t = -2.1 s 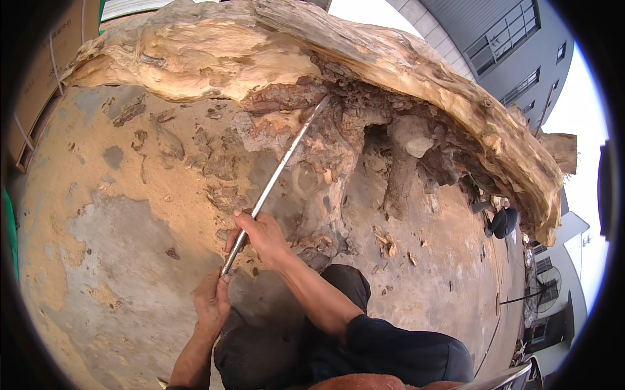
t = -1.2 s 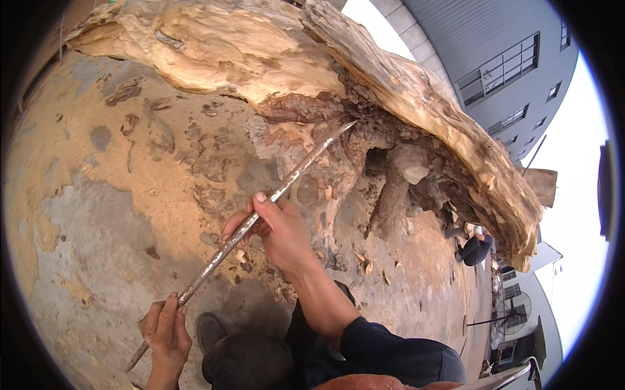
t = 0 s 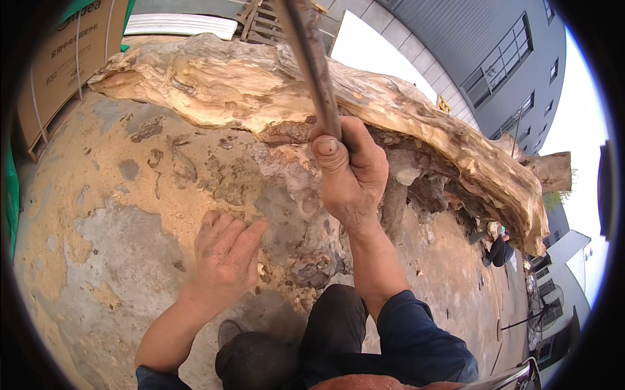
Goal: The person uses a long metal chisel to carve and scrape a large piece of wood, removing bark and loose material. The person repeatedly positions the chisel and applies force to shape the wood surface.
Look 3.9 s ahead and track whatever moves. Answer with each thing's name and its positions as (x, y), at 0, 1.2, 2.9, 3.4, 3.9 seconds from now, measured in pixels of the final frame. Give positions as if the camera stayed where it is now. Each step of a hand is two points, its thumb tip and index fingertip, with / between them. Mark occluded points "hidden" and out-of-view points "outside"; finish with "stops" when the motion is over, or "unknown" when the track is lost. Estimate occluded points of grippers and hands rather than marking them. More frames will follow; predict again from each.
long metal chisel bar: (314, 68) (496, 230) (452, 195) (455, 144) (471, 200)
left hand: (248, 242)/(265, 223) (396, 247)/(410, 219) (429, 155)/(444, 147) (426, 131)/(433, 132) (457, 172)/(454, 172)
right hand: (317, 144)/(319, 133) (504, 239)/(482, 235) (549, 281)/(532, 300) unknown

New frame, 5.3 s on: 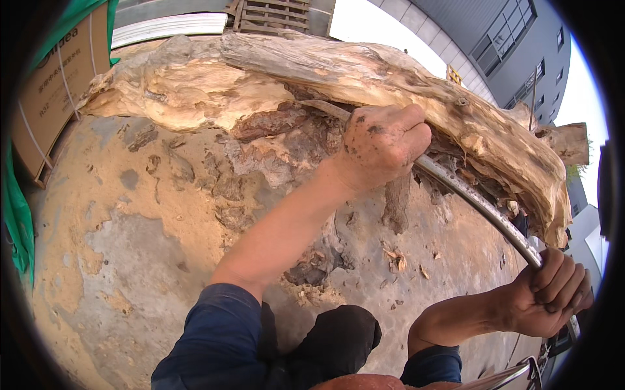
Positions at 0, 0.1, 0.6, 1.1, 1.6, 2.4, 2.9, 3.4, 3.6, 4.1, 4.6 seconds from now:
long metal chisel bar: (454, 182) (450, 177) (470, 186) (471, 180) (492, 124) (474, 165) (469, 162) (442, 90) (436, 152) (409, 126) (409, 180)
left hand: (405, 136)/(410, 139) (394, 128)/(397, 128) (420, 137)/(422, 138) (416, 137)/(423, 138) (419, 95)/(431, 99) (433, 134)/(439, 138) (431, 123)/(429, 126) (390, 100)/(398, 101) (376, 136)/(377, 136) (357, 110)/(357, 107) (358, 157)/(354, 156)

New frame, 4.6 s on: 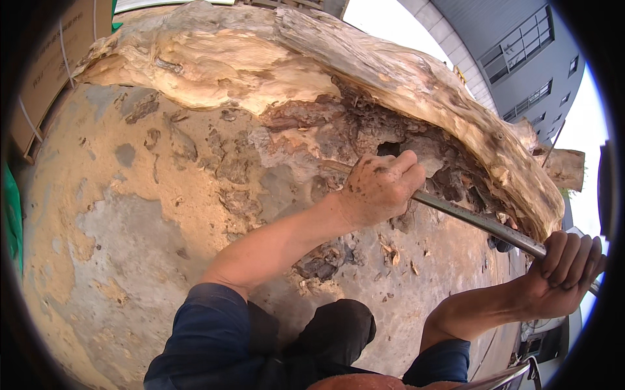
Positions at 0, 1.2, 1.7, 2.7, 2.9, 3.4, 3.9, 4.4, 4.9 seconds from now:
long metal chisel bar: (459, 213) (415, 227) (420, 263) (182, 176) (147, 248) (267, 247) (239, 230) (225, 204) (220, 236)
left hand: (402, 172)/(404, 174) (366, 208)/(373, 192) (273, 142)/(284, 121) (241, 227)/(244, 224) (169, 231)/(192, 219) (145, 279)/(178, 262) (203, 302)/(217, 284) (186, 290)/(175, 275) (166, 309)/(158, 302)
right hand: (594, 255)/(579, 281) (550, 273)/(536, 277) (537, 241)/(523, 240) (232, 235)/(254, 189) (264, 285)/(271, 276) (305, 232)/(268, 247) (256, 196)/(239, 216) (235, 200)/(222, 218) (264, 210)/(245, 233)

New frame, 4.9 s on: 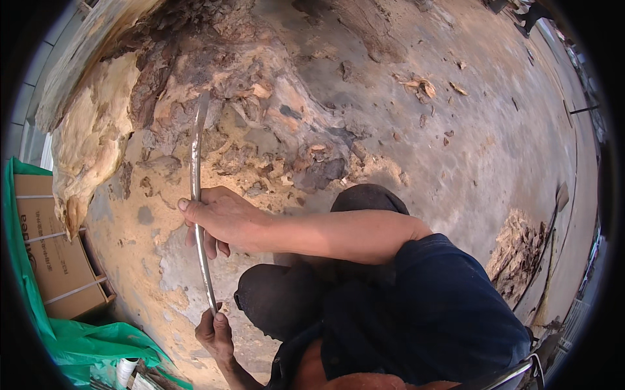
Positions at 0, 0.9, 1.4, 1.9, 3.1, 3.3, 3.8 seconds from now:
long metal chisel bar: (199, 234) (280, 227) (282, 229) (288, 216) (253, 248) (262, 251) (261, 238)
left hand: (219, 312)/(219, 306) (234, 311)/(230, 313) (245, 303)/(241, 304) (260, 271)/(255, 263) (243, 303)/(258, 318) (243, 307)/(258, 322) (243, 287)/(255, 304)
right hand: (183, 203)/(196, 227) (305, 178)/(307, 202) (306, 179)/(313, 202) (316, 171)/(320, 188) (250, 208)/(261, 215) (263, 214)/(272, 220) (263, 193)/(274, 202)

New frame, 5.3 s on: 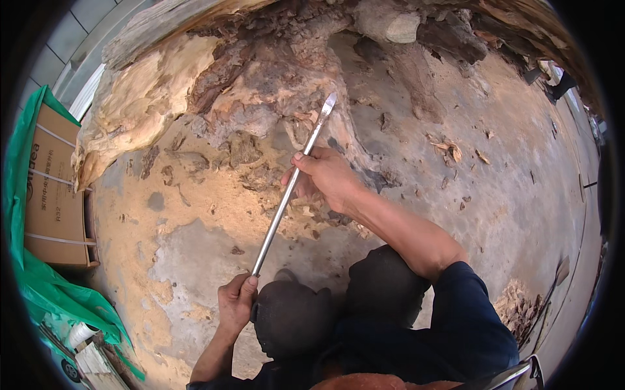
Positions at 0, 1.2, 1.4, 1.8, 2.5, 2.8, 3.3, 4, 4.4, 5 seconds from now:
long metal chisel bar: (279, 213) (210, 215) (183, 217) (143, 211) (133, 196) (132, 192) (168, 203) (220, 217) (203, 232) (181, 229)
left hand: (255, 278)/(258, 280) (214, 301)/(221, 304) (188, 300)/(194, 303) (133, 264)/(137, 270) (114, 245)/(115, 253) (111, 237)/(111, 242) (143, 264)/(142, 262) (208, 289)/(214, 292) (201, 305)/(211, 310) (171, 303)/(188, 315)
right hand: (298, 156)/(295, 168) (194, 185)/(201, 200) (168, 182)/(176, 197) (152, 154)/(152, 167) (149, 149)/(146, 162) (147, 149)/(144, 160) (157, 171)/(159, 190) (202, 202)/(205, 223) (187, 216)/(196, 236) (169, 207)/(176, 229)

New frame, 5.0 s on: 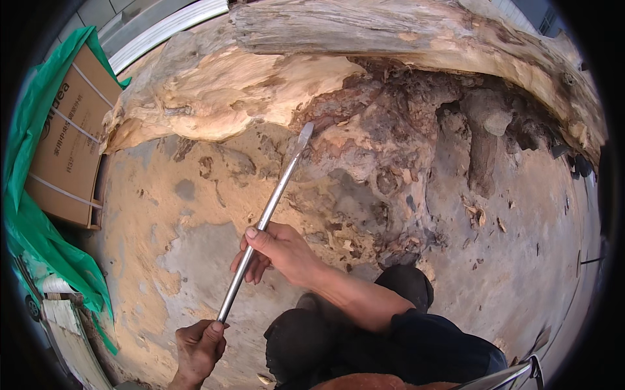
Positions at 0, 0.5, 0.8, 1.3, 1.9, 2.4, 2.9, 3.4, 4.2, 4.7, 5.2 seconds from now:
long metal chisel bar: (251, 249) (272, 248) (273, 247) (287, 238) (293, 218) (287, 216) (300, 229) (310, 211) (301, 214) (311, 206) (273, 250)
left hand: (219, 321)/(229, 332) (248, 315)/(256, 326) (253, 303)/(262, 310) (273, 291)/(281, 297) (272, 269)/(276, 274) (263, 274)/(266, 284) (277, 289)/(279, 296) (288, 260)/(290, 265) (281, 268)/(284, 272) (291, 256)/(294, 262) (262, 303)/(265, 306)
right hand: (252, 227)/(248, 248) (264, 225)/(264, 242) (270, 218)/(270, 232) (279, 214)/(281, 229) (283, 209)/(285, 225) (287, 201)/(284, 220) (301, 211)/(297, 230) (309, 195)/(306, 212) (299, 198)/(298, 218) (306, 194)/(305, 211) (270, 245)/(272, 260)

